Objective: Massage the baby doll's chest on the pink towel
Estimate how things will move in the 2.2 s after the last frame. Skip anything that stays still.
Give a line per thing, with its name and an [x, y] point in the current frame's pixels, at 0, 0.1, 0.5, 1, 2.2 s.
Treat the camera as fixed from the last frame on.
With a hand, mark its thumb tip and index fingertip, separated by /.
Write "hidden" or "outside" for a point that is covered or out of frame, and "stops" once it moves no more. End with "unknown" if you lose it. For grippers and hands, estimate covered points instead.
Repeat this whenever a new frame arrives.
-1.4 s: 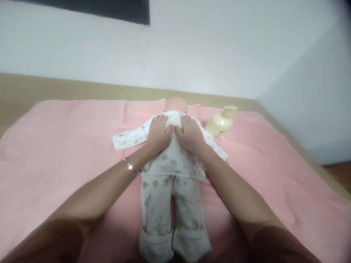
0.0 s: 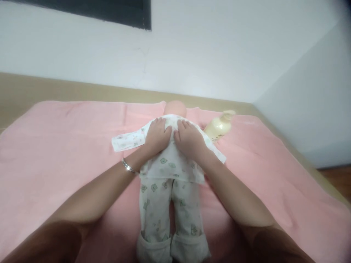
right hand: [176, 131]/[178, 122] [173, 134]/[176, 123] [175, 129]/[180, 120] [176, 128]/[180, 120] [177, 133]/[176, 134]

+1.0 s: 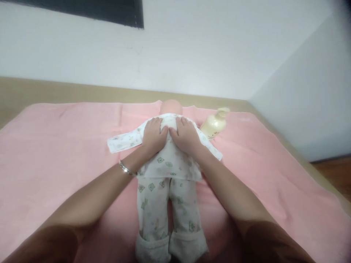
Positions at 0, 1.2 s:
right hand: [172, 127]/[176, 119] [173, 132]/[173, 133]

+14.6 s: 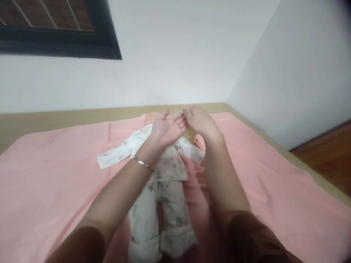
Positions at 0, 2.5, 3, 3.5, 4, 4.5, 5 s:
left hand: [170, 110]/[186, 111] [128, 123]/[152, 117] [115, 137]/[152, 121] [155, 126]/[148, 111] [149, 133]/[152, 124] [147, 137]/[151, 132] [146, 138]/[149, 131]
right hand: [184, 108]/[185, 114] [106, 189]/[107, 139] unknown

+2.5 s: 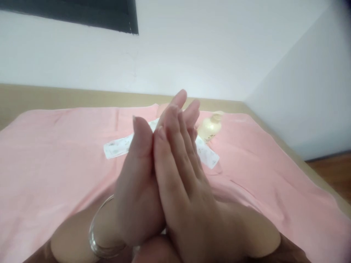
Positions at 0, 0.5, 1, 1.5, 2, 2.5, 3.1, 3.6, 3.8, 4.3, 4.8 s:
left hand: [164, 122]/[180, 112] [141, 140]/[181, 117] [177, 122]/[169, 102] [163, 127]/[166, 116] [158, 130]/[162, 125] [157, 131]/[161, 124] [154, 132]/[160, 124] [158, 131]/[160, 124] [159, 130]/[161, 124] [165, 133]/[162, 123] [167, 137]/[167, 126]

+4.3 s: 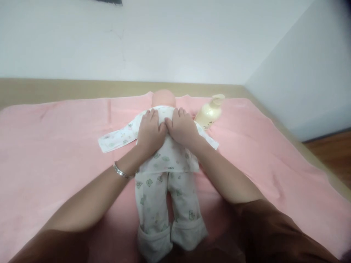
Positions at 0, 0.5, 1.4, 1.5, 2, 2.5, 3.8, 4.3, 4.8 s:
left hand: [161, 123]/[158, 112] [164, 127]/[163, 115] [158, 119]/[158, 113] [159, 121]/[158, 114] [156, 118]/[159, 123] [162, 124]/[163, 115] [155, 115]/[158, 116] [155, 117]/[160, 117] [155, 117]/[158, 115]
right hand: [167, 120]/[176, 110] [168, 116]/[173, 111] [166, 117]/[171, 118] [167, 117]/[171, 118] [163, 126]/[167, 118] [167, 119]/[169, 112] [163, 124]/[165, 113] [163, 125]/[168, 113] [165, 119]/[169, 112]

